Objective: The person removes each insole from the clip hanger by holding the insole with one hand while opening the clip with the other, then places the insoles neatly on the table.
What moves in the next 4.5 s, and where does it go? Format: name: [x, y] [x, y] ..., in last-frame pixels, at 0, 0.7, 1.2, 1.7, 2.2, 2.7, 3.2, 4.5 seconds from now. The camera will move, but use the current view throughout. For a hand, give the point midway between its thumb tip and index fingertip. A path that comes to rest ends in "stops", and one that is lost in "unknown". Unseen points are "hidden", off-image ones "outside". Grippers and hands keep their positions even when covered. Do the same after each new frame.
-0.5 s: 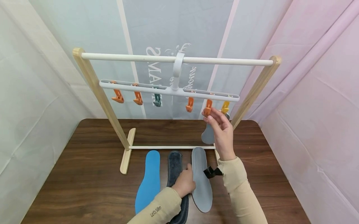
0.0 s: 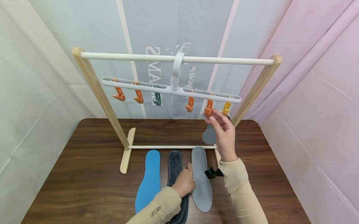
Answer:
gray insole: [210, 134] [210, 134] [210, 134] [216, 130] [217, 131] [216, 138] [216, 141] [215, 146]
yellow clip: [227, 108] [227, 108] [227, 108] [227, 108] [227, 110] [226, 114] [225, 115] [225, 117]
left hand: [193, 173] [199, 155] [205, 139] [210, 134] [211, 138] [211, 146] [211, 148] [210, 157]
right hand: [214, 114] [217, 117] [223, 119] [239, 118] [238, 116] [232, 114] [230, 113] [230, 112]

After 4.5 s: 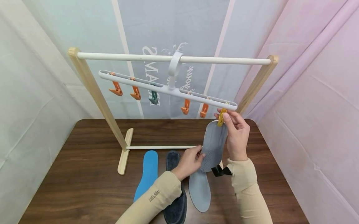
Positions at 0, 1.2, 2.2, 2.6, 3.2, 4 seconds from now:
gray insole: [213, 146] [202, 156] [199, 170] [201, 175] [201, 178] [201, 179]
yellow clip: [222, 117] [224, 113] [224, 114] [232, 111] stops
left hand: [208, 157] [199, 167] [197, 180] [197, 185] [197, 189] [197, 184]
right hand: [227, 111] [230, 110] [230, 114] [234, 114] [233, 115] [231, 122]

